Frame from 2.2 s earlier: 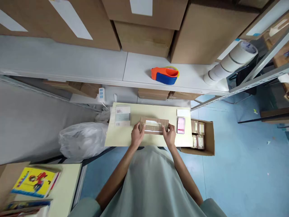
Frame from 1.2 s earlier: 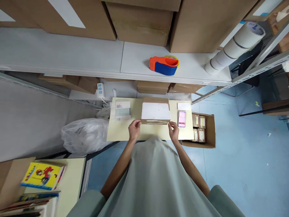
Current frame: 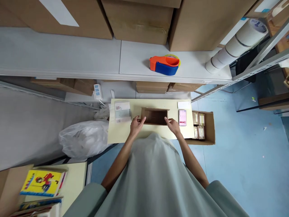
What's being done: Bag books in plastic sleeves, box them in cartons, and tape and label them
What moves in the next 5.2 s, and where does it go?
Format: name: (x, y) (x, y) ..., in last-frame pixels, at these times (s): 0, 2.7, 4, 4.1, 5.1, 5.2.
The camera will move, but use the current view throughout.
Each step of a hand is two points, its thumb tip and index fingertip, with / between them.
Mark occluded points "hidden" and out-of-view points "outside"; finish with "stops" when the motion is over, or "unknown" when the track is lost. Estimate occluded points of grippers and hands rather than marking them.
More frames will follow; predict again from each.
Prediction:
pale book in a plastic sleeve: (122, 112) (122, 111) (160, 116) (159, 118) (153, 116) (153, 116)
left hand: (144, 116)/(141, 117) (121, 113)/(116, 115) (152, 115)/(152, 112) (151, 117)/(152, 114) (143, 122)/(136, 112) (145, 123)/(137, 112)
right hand: (165, 117)/(167, 122) (173, 119)/(173, 120) (161, 126)/(165, 106) (161, 127)/(165, 107) (167, 121)/(174, 111) (165, 121)/(170, 113)

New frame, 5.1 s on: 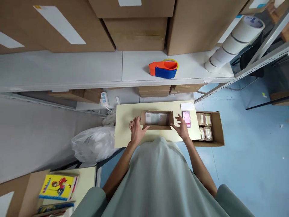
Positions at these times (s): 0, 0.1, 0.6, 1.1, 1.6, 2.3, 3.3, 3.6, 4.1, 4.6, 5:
orange and blue tape dispenser: (164, 69) (164, 69) (164, 69) (164, 69) (164, 69) (164, 69) (164, 68) (159, 84) (149, 121) (145, 132) (152, 134)
left hand: (147, 125)/(140, 115) (149, 126)/(140, 116) (149, 123)/(144, 112) (146, 121)/(147, 116) (150, 122)/(146, 120) (146, 121)/(145, 121) (138, 91)/(140, 86) (128, 106)/(131, 101) (128, 129)/(130, 124) (128, 129)/(132, 131) (131, 129)/(137, 131)
right hand: (170, 123)/(177, 113) (168, 123)/(173, 115) (164, 124)/(166, 118) (169, 122)/(167, 118) (163, 121)/(168, 120) (168, 121)/(168, 121) (159, 74)/(165, 66) (156, 92)/(163, 82) (148, 129)/(152, 121) (142, 137)/(151, 131) (147, 137)/(160, 137)

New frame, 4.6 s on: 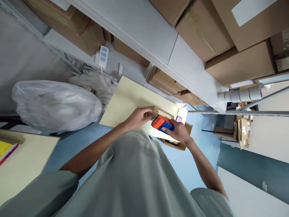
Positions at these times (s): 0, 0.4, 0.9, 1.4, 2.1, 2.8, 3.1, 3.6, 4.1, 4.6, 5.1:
small brown carton with a white side: (162, 115) (162, 115) (162, 115) (161, 115) (160, 116) (160, 118) (159, 118) (157, 117) (158, 118) (158, 118) (156, 117)
orange and blue tape dispenser: (163, 124) (170, 129) (169, 118) (166, 114) (165, 117) (171, 121) (167, 121) (164, 120) (184, 129) (173, 126) (172, 125)
left hand: (156, 116)/(153, 117) (147, 114)/(146, 117) (148, 110)/(146, 112) unknown
right hand: (161, 128)/(166, 125) (165, 129)/(175, 133) (164, 117)/(175, 122) (161, 113)/(173, 118) (160, 115)/(171, 120) (167, 121)/(174, 125) (167, 121)/(170, 121) (166, 120)/(167, 120) (184, 129)/(187, 134) (175, 127)/(176, 127) (172, 124)/(172, 126)

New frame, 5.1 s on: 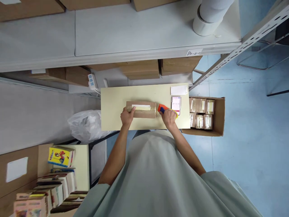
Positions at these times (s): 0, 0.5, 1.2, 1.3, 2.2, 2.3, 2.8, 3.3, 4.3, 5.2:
small brown carton with a white side: (141, 110) (141, 108) (133, 109) (133, 109) (131, 108) (132, 107) (132, 105) (133, 106) (134, 115) (134, 116)
orange and blue tape dispenser: (166, 111) (159, 104) (152, 126) (152, 129) (157, 123) (157, 121) (157, 118) (157, 117) (151, 128) (158, 109)
left hand: (134, 106)/(130, 108) (129, 106)/(127, 113) (123, 123)/(123, 117) (124, 123)/(122, 116) (141, 113)/(140, 104) (142, 111)/(141, 102) (142, 108)/(141, 99) (142, 109)/(142, 100) (144, 118)/(148, 113) (144, 118)/(146, 113)
right hand: (159, 111)/(164, 112) (156, 104)/(160, 107) (149, 128)/(155, 127) (149, 132)/(157, 128) (156, 128)/(159, 121) (154, 126)/(159, 119) (154, 124)/(158, 116) (154, 122)/(159, 116) (151, 132)/(151, 128) (159, 112)/(158, 110)

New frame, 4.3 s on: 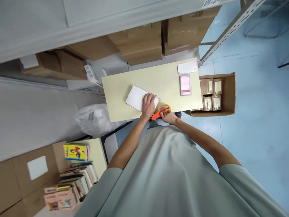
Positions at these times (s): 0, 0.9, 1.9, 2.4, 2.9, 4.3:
small brown carton with a white side: (142, 100) (143, 101) (139, 107) (139, 107) (136, 106) (139, 102)
orange and blue tape dispenser: (161, 112) (166, 90) (155, 111) (164, 93) (163, 96) (164, 90)
left hand: (154, 101)/(157, 96) (153, 100)/(155, 96) (151, 102)/(149, 94) (151, 102)/(149, 94) (142, 95)/(136, 91) (154, 103)/(153, 97)
right hand: (162, 116)/(161, 113) (169, 93)/(166, 92) (157, 114)/(154, 114) (166, 96)/(164, 94) (165, 100)/(163, 98) (162, 94)/(163, 94)

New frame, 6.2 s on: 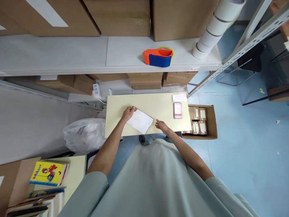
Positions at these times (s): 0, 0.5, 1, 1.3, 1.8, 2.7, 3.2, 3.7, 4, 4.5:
small brown carton with a white side: (140, 121) (150, 118) (154, 119) (155, 119) (154, 113) (150, 113) stops
left hand: (135, 107)/(133, 109) (137, 112)/(138, 113) (145, 121)/(144, 121) (145, 118)/(143, 123) (141, 119)/(142, 117) (135, 120)/(137, 118) (165, 105)/(166, 104) (172, 99)/(171, 97) (171, 100)/(170, 98) (173, 97)/(170, 96)
right hand: (156, 119)/(154, 122) (166, 117)/(163, 116) (170, 117)/(167, 121) (165, 116)/(166, 119) (163, 118)/(164, 119) (168, 122)/(166, 118) (185, 107)/(183, 107) (184, 98)/(183, 98) (183, 101)/(183, 98) (183, 98)/(182, 97)

